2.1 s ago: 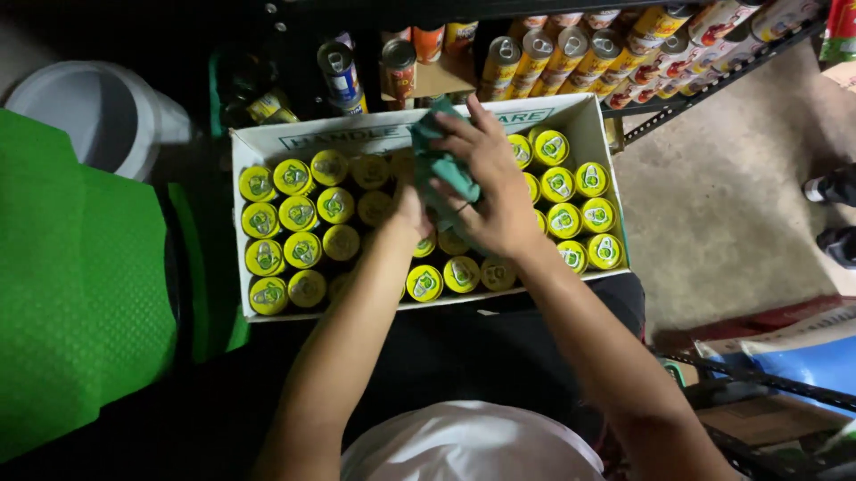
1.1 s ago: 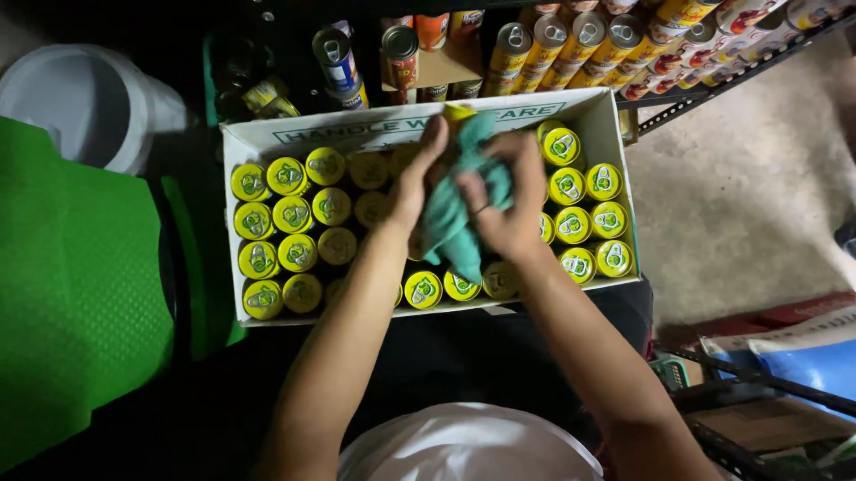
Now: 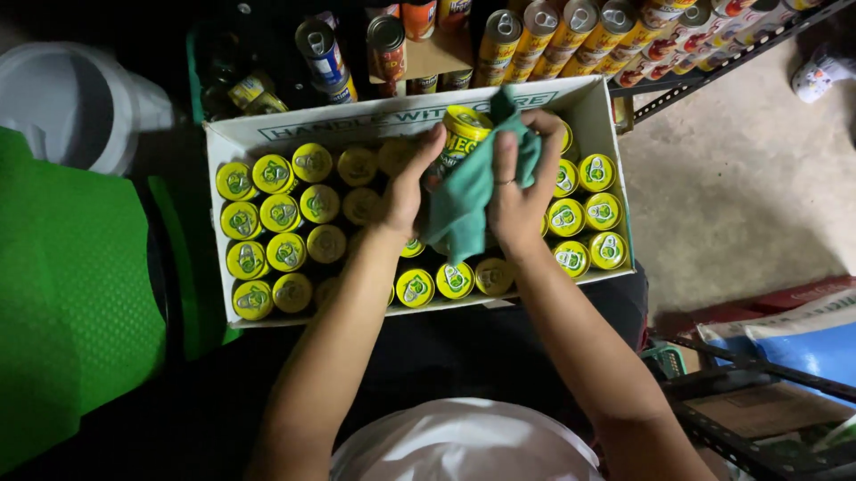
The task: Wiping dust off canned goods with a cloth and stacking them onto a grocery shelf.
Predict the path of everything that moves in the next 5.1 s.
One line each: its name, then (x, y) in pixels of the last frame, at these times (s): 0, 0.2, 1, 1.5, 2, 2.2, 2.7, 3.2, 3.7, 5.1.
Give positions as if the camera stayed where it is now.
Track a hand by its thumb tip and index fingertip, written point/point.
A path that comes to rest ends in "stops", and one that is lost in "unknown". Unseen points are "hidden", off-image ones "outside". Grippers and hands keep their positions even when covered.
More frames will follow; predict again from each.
teal cloth: (471, 187) (446, 201) (466, 186) (466, 183) (470, 185) (444, 200) (446, 200) (444, 196) (453, 183) (463, 177)
green and yellow Mega sardine can: (459, 142) (448, 123) (465, 133) (457, 135) (461, 136) (442, 128) (450, 131) (418, 106) (426, 105) (420, 111)
left hand: (454, 126)/(446, 123) (447, 93)/(453, 105) (457, 124)/(460, 118) (448, 113)/(450, 107) (439, 120)/(462, 115) (411, 110)/(429, 97) (424, 124)/(440, 105) (369, 98)/(443, 82) (426, 123)/(438, 116) (436, 132)/(416, 78)
right hand: (507, 138)/(517, 123) (448, 172)/(474, 148) (496, 142)/(509, 127) (500, 134)/(511, 123) (499, 134)/(515, 122) (439, 186)/(453, 156) (437, 196)/(453, 168) (425, 192)/(452, 152) (461, 143)/(472, 117) (485, 143)/(495, 118)

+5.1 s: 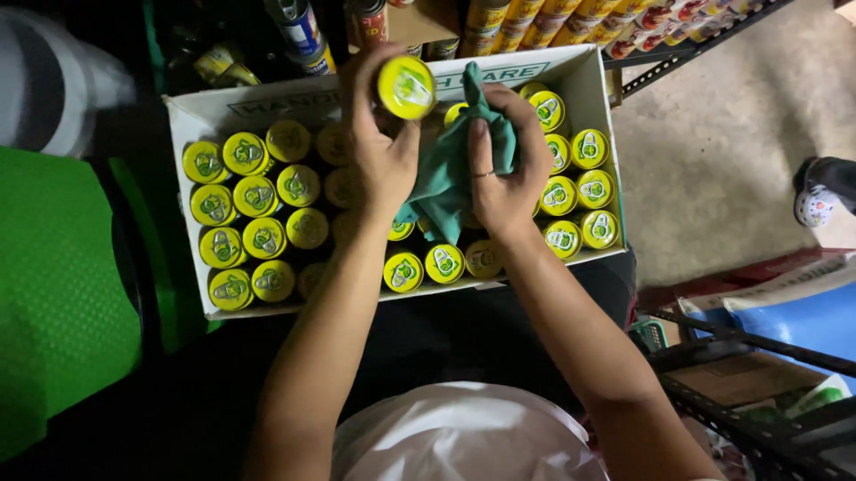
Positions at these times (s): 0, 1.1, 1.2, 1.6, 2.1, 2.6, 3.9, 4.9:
teal cloth: (452, 163) (445, 162) (444, 164) (443, 167) (437, 174) (439, 183) (436, 171) (429, 168)
green and yellow Mega sardine can: (404, 91) (420, 94) (418, 94) (423, 96) (425, 94) (427, 108) (418, 96) (415, 94)
left hand: (421, 113)/(399, 54) (422, 114)/(424, 60) (425, 115)/(425, 62) (422, 118)/(425, 64) (422, 119)/(425, 65) (421, 129)/(428, 77) (417, 120)/(424, 65) (420, 101)/(421, 63)
right hand: (475, 127)/(486, 99) (443, 142)/(448, 100) (442, 148)/(445, 104) (439, 147)/(442, 104) (443, 141)/(446, 108) (446, 150)/(448, 115) (440, 146)/(441, 88) (426, 169)/(412, 116)

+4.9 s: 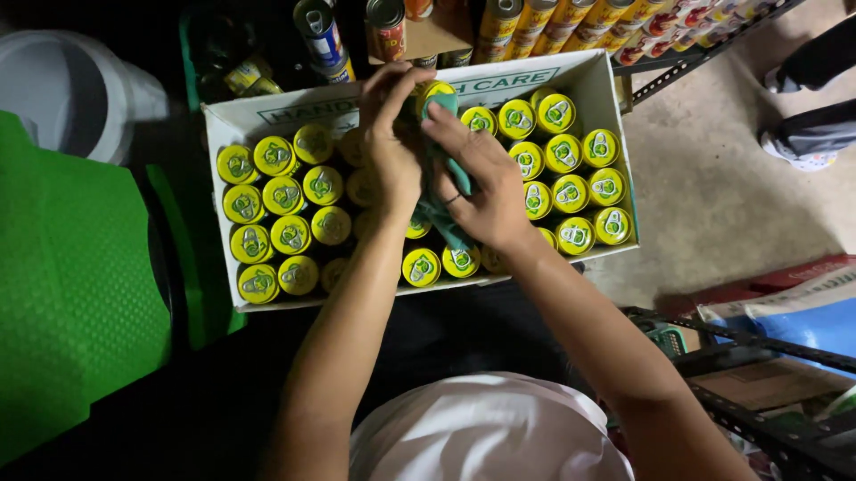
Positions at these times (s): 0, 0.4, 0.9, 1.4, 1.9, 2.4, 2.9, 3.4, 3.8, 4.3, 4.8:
teal cloth: (443, 174) (446, 175) (450, 174) (456, 174) (504, 199) (529, 225) (565, 244) (567, 247) (547, 243) (541, 238) (550, 250)
green and yellow Mega sardine can: (429, 106) (429, 107) (428, 105) (430, 106) (444, 94) (463, 95) (490, 106) (556, 135) (555, 144) (561, 141) (578, 144)
left hand: (434, 112)/(435, 76) (433, 111)/(432, 79) (432, 120)/(431, 74) (433, 127)/(432, 75) (444, 130)/(441, 51) (488, 126)/(467, 64) (513, 128)/(482, 74) (568, 166)/(544, 91) (566, 174)/(544, 107) (549, 167)/(540, 111) (566, 183)/(555, 127)
right hand: (440, 176)/(427, 125) (441, 173)/(429, 129) (449, 170)/(440, 132) (450, 164)/(446, 126) (486, 152)/(485, 113) (517, 188)/(519, 151) (575, 172)/(595, 122) (554, 183)/(592, 122) (543, 188)/(573, 135) (539, 187)/(565, 135) (587, 178)/(577, 136)

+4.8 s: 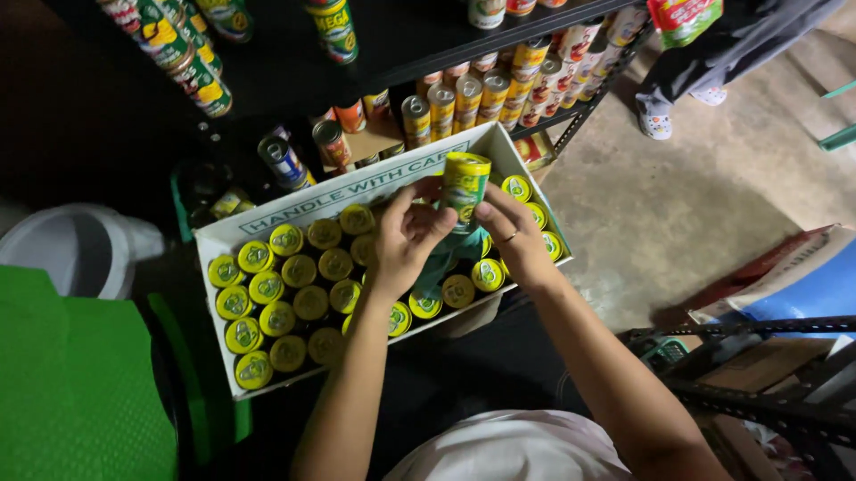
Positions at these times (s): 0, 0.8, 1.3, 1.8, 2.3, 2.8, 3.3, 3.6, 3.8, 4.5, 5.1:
teal cloth: (448, 261) (389, 255) stops
green and yellow Mega sardine can: (464, 187) (417, 32) outside outside outside outside outside outside outside outside hidden
green and yellow Mega sardine can: (325, 4) (325, 4) (325, 4) (325, 4) outside outside outside outside outside outside outside
green and yellow Mega sardine can: (336, 35) (336, 35) (336, 35) (336, 35) (317, 23) (293, 34) (227, 18) (220, 20) (210, 18) (174, 14) (174, 14)
left hand: (458, 215)/(444, 180) (344, 36)/outside (349, 41)/(284, 11) (332, 33)/(287, 8) (328, 60)/(250, 10) (332, 167)/(314, 97) (333, 151)/(326, 107) (336, 149)/(325, 104) (336, 144)/(321, 98) (335, 141)/(324, 100) (331, 150)/(296, 77)
right hand: (475, 207)/(463, 182) (386, 75)/(408, 32) outside outside outside (290, 65)/(301, 14) (240, 62)/(256, 9) (235, 57)/(251, 8) (232, 57)/(244, 6) (233, 54)/outside (384, 298)/(372, 236)

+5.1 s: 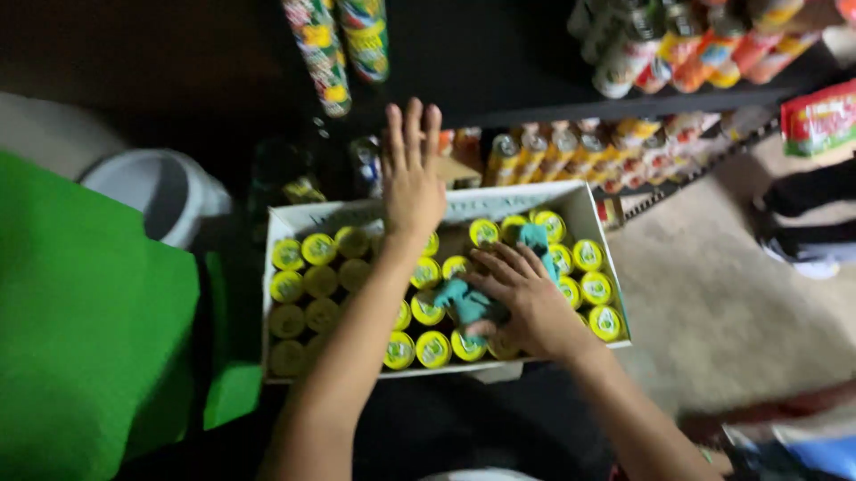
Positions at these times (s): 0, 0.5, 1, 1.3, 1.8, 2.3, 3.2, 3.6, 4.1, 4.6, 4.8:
teal cloth: (484, 291) (575, 238) (606, 253) (576, 259) (567, 254) (522, 260) (476, 221) (464, 229) (449, 253) (446, 257) (486, 222)
green and yellow Mega sardine can: (484, 234) (484, 234) (492, 233) (483, 239) (485, 200) (451, 227) (464, 240) (456, 242) (453, 231) (461, 235) (468, 247)
left hand: (436, 178)/(433, 111) (457, 171)/(457, 142) (498, 244)/(502, 206) (494, 259)/(485, 233) (461, 223)/(440, 180) (434, 203)/(467, 202) (445, 228)/(462, 231) (449, 230)/(459, 239) (436, 195)/(454, 239) (438, 215)/(474, 234) (452, 217)/(479, 230)
right hand: (464, 336)/(466, 272) (578, 243)/(593, 230) (629, 247)/(662, 233) (612, 242)/(617, 226) (601, 249)/(617, 233) (525, 272)/(538, 245) (475, 221)/(505, 227) (464, 227)/(477, 223) (444, 253)/(460, 246) (442, 269)/(466, 268) (485, 216)/(495, 198)

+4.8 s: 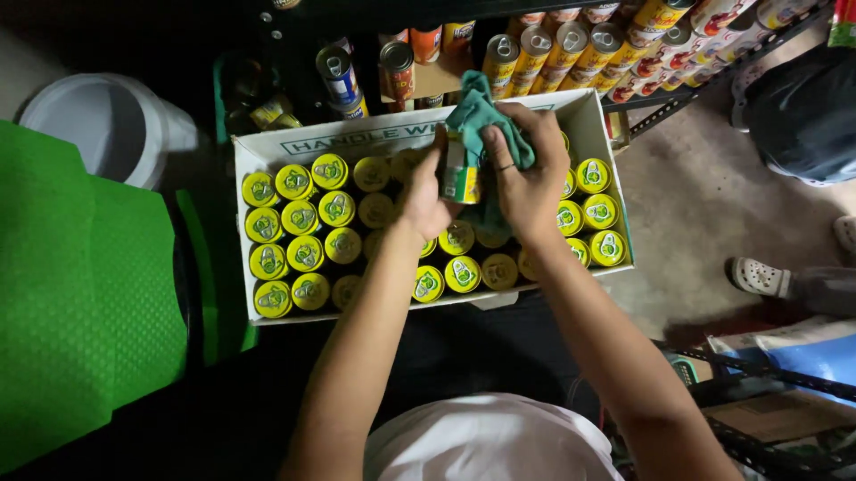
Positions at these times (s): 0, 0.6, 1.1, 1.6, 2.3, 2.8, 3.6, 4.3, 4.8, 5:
teal cloth: (487, 140) (485, 152) (479, 159) (490, 160) (452, 191) (447, 193) (505, 160) (462, 170) (497, 174) (498, 176)
green and yellow Mega sardine can: (463, 167) (455, 168) (459, 156) (471, 155) (461, 152) (451, 147) (464, 164) (438, 132) (446, 129) (446, 130)
left hand: (443, 128)/(474, 143) (425, 127)/(455, 123) (439, 153)/(454, 152) (450, 133)/(473, 133) (439, 123)/(482, 137) (418, 113)/(467, 139) (443, 129)/(475, 132) (394, 126)/(461, 118) (451, 133)/(474, 126) (454, 150)/(442, 100)
right hand: (485, 130)/(497, 108) (489, 151)/(499, 132) (483, 162)/(490, 142) (491, 165)/(501, 144) (456, 202)/(461, 176) (451, 209)/(454, 181) (505, 165)/(519, 138) (464, 188)/(473, 166) (487, 163)/(497, 144) (485, 173)/(496, 153)

